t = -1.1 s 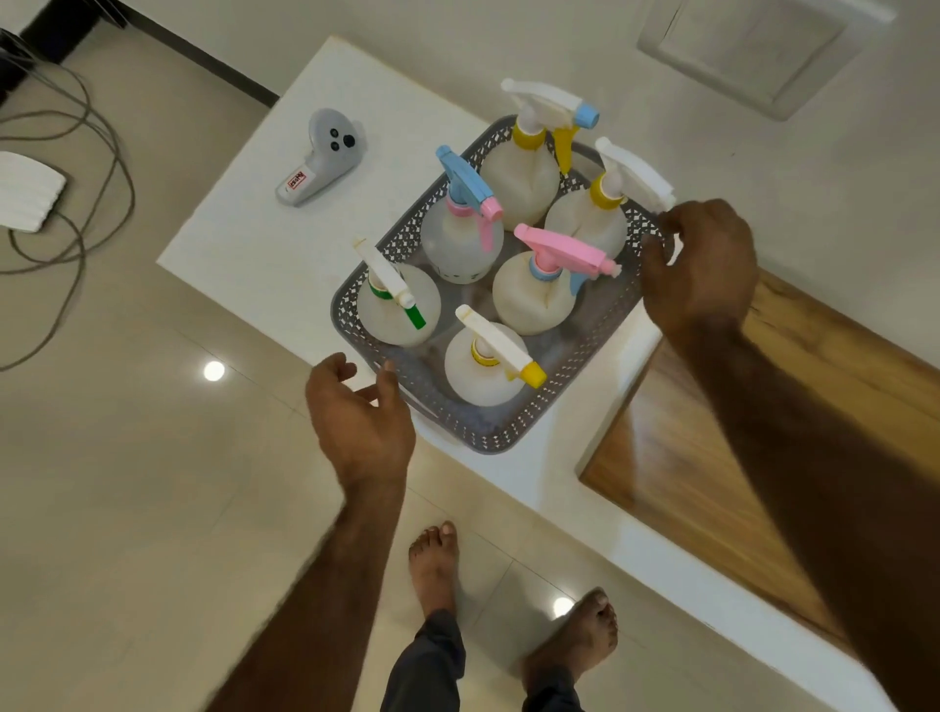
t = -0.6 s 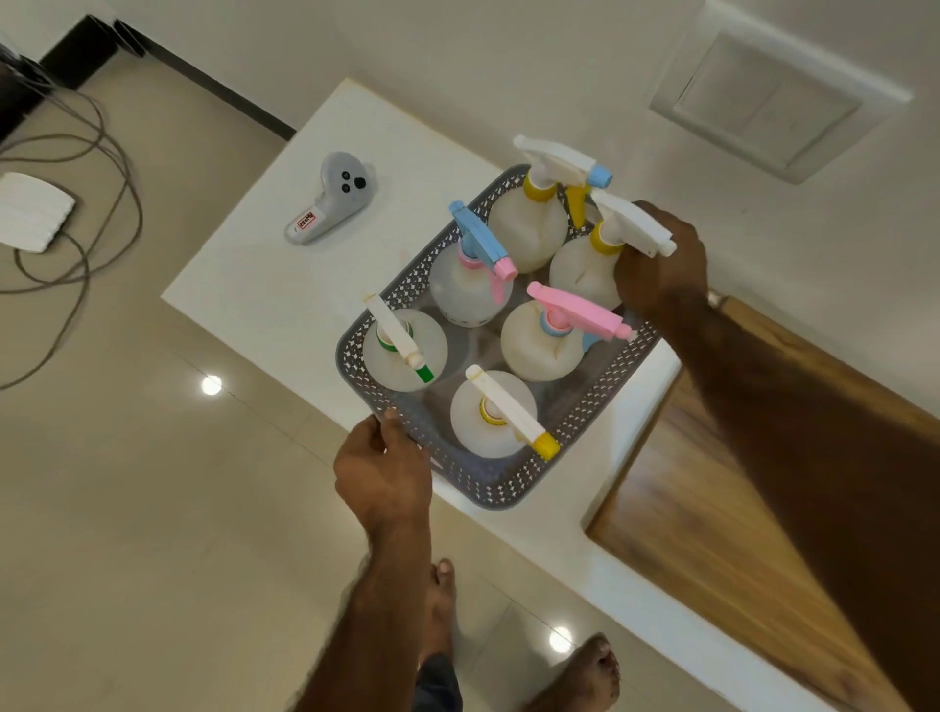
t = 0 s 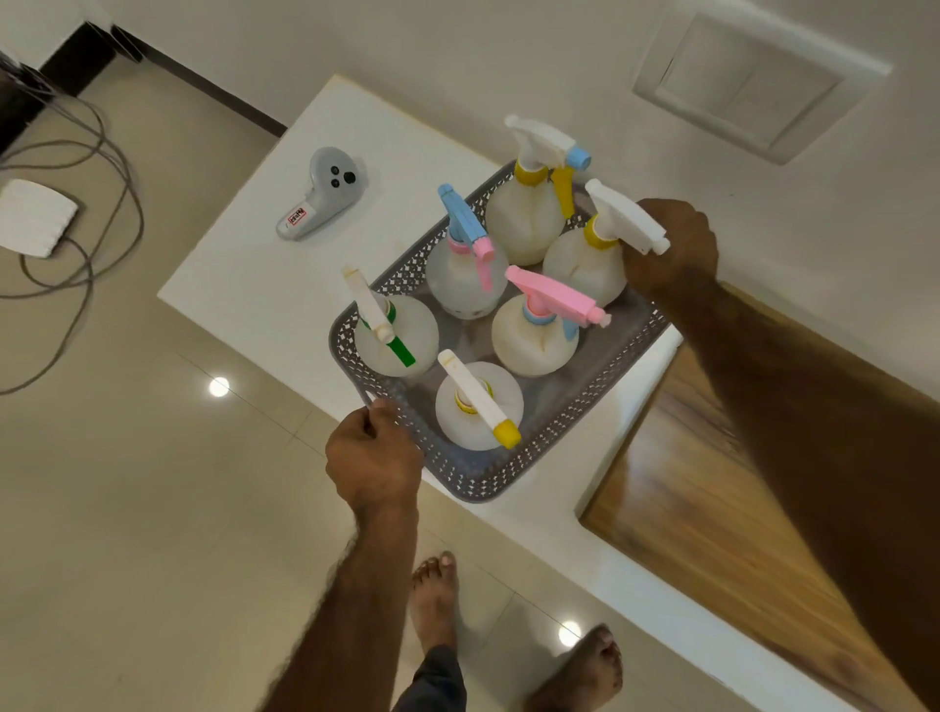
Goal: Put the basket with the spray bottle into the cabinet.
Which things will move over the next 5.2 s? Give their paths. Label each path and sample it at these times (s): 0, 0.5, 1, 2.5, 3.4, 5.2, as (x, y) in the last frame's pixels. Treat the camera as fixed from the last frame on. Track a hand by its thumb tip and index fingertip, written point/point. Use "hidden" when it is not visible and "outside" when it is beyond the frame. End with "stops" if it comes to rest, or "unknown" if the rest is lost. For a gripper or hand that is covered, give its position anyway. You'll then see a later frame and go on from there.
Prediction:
gray basket of spray bottles: (495, 326) (523, 347) (586, 391) outside outside hidden
left hand: (378, 397)/(406, 418) (385, 390)/(406, 412) (426, 382)/(447, 401) outside outside unknown
right hand: (624, 240)/(613, 237) (681, 283)/(665, 275) (778, 373)/(764, 378) outside outside unknown

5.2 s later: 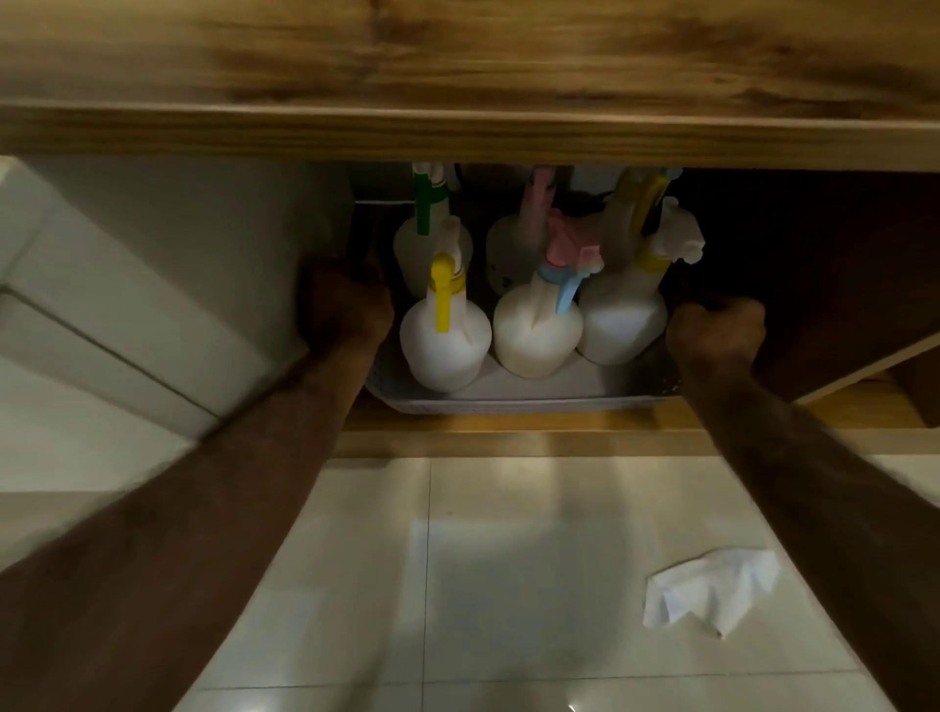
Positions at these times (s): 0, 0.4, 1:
gray basket of spray bottles: hidden (523, 314) (528, 254)

